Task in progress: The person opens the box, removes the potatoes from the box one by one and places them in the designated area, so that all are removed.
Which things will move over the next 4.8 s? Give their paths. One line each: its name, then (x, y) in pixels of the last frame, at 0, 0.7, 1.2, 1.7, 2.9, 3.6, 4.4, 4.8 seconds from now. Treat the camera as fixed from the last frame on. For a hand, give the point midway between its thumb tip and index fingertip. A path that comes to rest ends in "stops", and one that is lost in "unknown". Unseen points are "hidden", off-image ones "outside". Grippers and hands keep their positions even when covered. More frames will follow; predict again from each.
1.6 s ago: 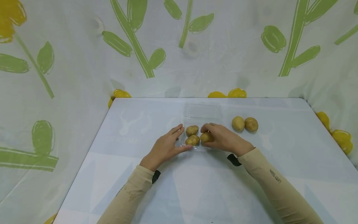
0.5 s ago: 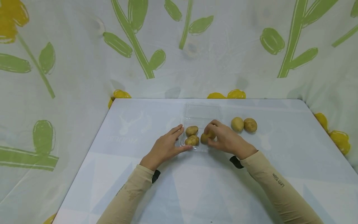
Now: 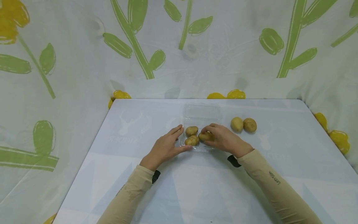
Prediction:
small yellow potato: (205, 137) (206, 132) (220, 123) (245, 117) (263, 124) (260, 126) stops
right hand: (202, 140) (201, 135) (215, 124) (240, 117) (261, 120) (260, 121) (261, 116) (247, 115)

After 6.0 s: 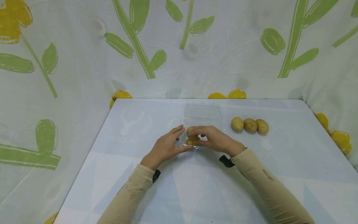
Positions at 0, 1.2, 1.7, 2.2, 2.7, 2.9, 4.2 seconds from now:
small spotted yellow-brown potato: (193, 141) (203, 140) (205, 137) (206, 133) (214, 128) (221, 125) (268, 121)
right hand: (191, 142) (199, 141) (200, 138) (201, 134) (208, 129) (216, 126) (264, 119)

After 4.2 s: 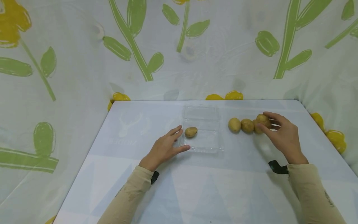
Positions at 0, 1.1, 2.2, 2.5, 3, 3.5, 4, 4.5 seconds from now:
small spotted yellow-brown potato: (263, 121) (272, 125) stops
right hand: (260, 120) (271, 121) (270, 123) (270, 123) (272, 121) (266, 111) (245, 111) (226, 113)

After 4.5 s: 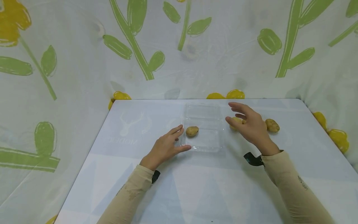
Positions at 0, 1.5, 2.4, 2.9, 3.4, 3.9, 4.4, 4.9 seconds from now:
small yellow potato: (192, 131) (192, 131) (195, 134) (198, 135) (199, 135) (199, 135) (201, 135) (205, 130)
right hand: (227, 112) (188, 128) (191, 136) (194, 137) (195, 136) (196, 137) (197, 136) (201, 132)

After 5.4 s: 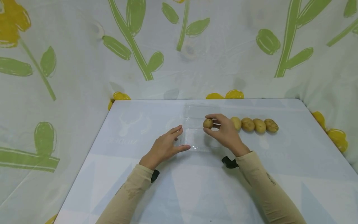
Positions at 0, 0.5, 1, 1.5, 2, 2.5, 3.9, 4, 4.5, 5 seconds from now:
small yellow potato: (208, 124) (218, 120) (234, 117) (253, 116) (269, 118) (283, 119) (283, 126) stops
right hand: (205, 124) (215, 120) (232, 117) (251, 116) (268, 116) (283, 117) (284, 122) (285, 122) (285, 122) (289, 121)

